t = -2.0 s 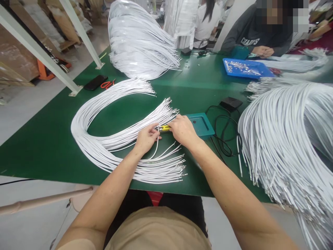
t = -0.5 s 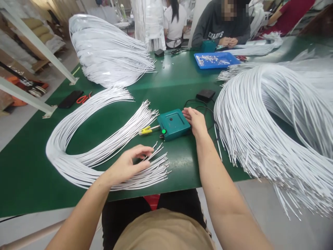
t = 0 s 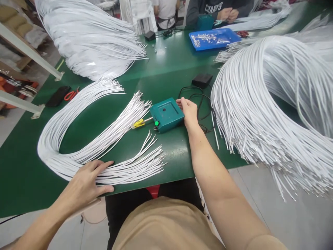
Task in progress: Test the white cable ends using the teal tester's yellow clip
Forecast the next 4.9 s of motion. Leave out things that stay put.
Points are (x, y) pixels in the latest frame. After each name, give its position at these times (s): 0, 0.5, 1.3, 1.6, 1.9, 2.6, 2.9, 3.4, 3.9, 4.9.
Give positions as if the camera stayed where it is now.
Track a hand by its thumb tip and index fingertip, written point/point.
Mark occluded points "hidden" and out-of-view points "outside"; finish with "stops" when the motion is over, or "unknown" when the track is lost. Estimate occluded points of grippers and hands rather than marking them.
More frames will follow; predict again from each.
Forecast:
small bunch of white cables: hidden hidden hidden (103, 133) (67, 124) (89, 127) (120, 140) (112, 134) (111, 125) (119, 128)
left hand: (111, 185)/(112, 162) (119, 191)/(121, 176) unknown
right hand: (182, 97)/(176, 101) (182, 97)/(176, 101) (183, 97)/(177, 102) (183, 97)/(177, 101) (182, 97)/(177, 102) (181, 95)/(175, 98) (163, 105)/(163, 102) (134, 116)/(135, 117) (123, 121)/(129, 125) (126, 116)/(128, 121)

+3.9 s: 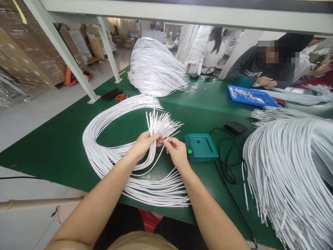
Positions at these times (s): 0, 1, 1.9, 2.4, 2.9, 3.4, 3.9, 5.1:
left hand: (164, 136)/(162, 139) (168, 148)/(163, 145) (167, 145)/(161, 146) (165, 146)/(167, 137) (164, 147)/(165, 139) stops
right hand: (164, 140)/(165, 145) (169, 138)/(166, 141) (168, 139)/(166, 142) (167, 143)/(167, 145) (167, 143)/(164, 147) (174, 144)/(173, 144) (177, 143)/(174, 145) (145, 171)/(149, 172)

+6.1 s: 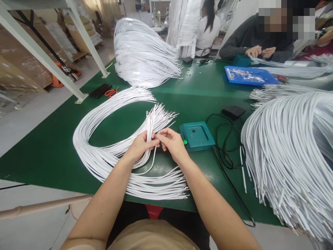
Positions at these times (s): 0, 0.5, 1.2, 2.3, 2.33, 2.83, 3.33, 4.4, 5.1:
left hand: (160, 141)/(154, 139) (161, 140)/(154, 139) (159, 141)/(160, 130) (157, 141)/(158, 133) (157, 141)/(158, 133) (158, 141)/(157, 133) (159, 143)/(158, 134) (156, 139)/(157, 135) (158, 140)/(158, 139)
right hand: (157, 135)/(159, 136) (161, 134)/(162, 136) (159, 135)/(159, 136) (160, 137)/(160, 139) (160, 137)/(161, 137) (172, 136)/(169, 139) (176, 131)/(176, 124) unknown

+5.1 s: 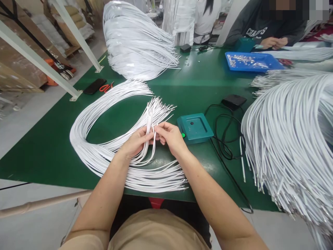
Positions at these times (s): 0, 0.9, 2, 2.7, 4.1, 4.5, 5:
left hand: (154, 134)/(155, 133) (158, 135)/(153, 134) (157, 131)/(151, 133) (156, 134)/(157, 123) (156, 136)/(157, 122) (155, 136)/(156, 125) (155, 136)/(153, 127)
right hand: (154, 126)/(157, 131) (157, 124)/(158, 130) (158, 125)/(157, 122) (157, 126)/(157, 131) (156, 125)/(155, 130) (159, 128)/(157, 132) (167, 128)/(165, 130)

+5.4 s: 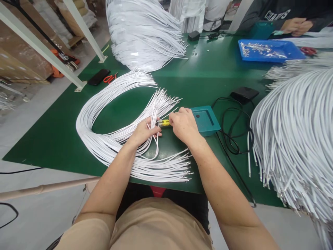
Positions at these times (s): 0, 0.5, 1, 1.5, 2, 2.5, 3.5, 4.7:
right hand: (175, 121)/(171, 123) (181, 115)/(182, 106) (148, 137)/(150, 138) (158, 131)/(159, 137) (159, 119)/(160, 125) (165, 115)/(163, 124) (162, 122)/(160, 122) (162, 123)/(160, 128)

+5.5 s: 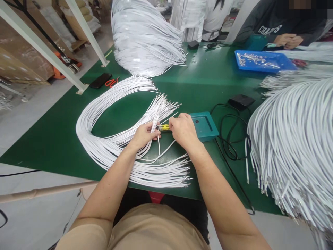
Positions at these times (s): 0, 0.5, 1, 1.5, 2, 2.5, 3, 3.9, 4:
left hand: (162, 133)/(160, 125) (162, 133)/(159, 125) (158, 130)/(157, 126) (159, 133)/(159, 126) (163, 131)/(157, 129) (162, 131)/(156, 130) (162, 130)/(155, 130) (159, 130)/(160, 121) (159, 130)/(160, 120)
right hand: (175, 126)/(171, 128) (183, 120)/(185, 111) (146, 155)/(149, 156) (161, 126)/(161, 128) (170, 116)/(165, 123) (165, 120)/(165, 125) (163, 124)/(161, 119) (166, 123)/(164, 127) (165, 120)/(163, 123)

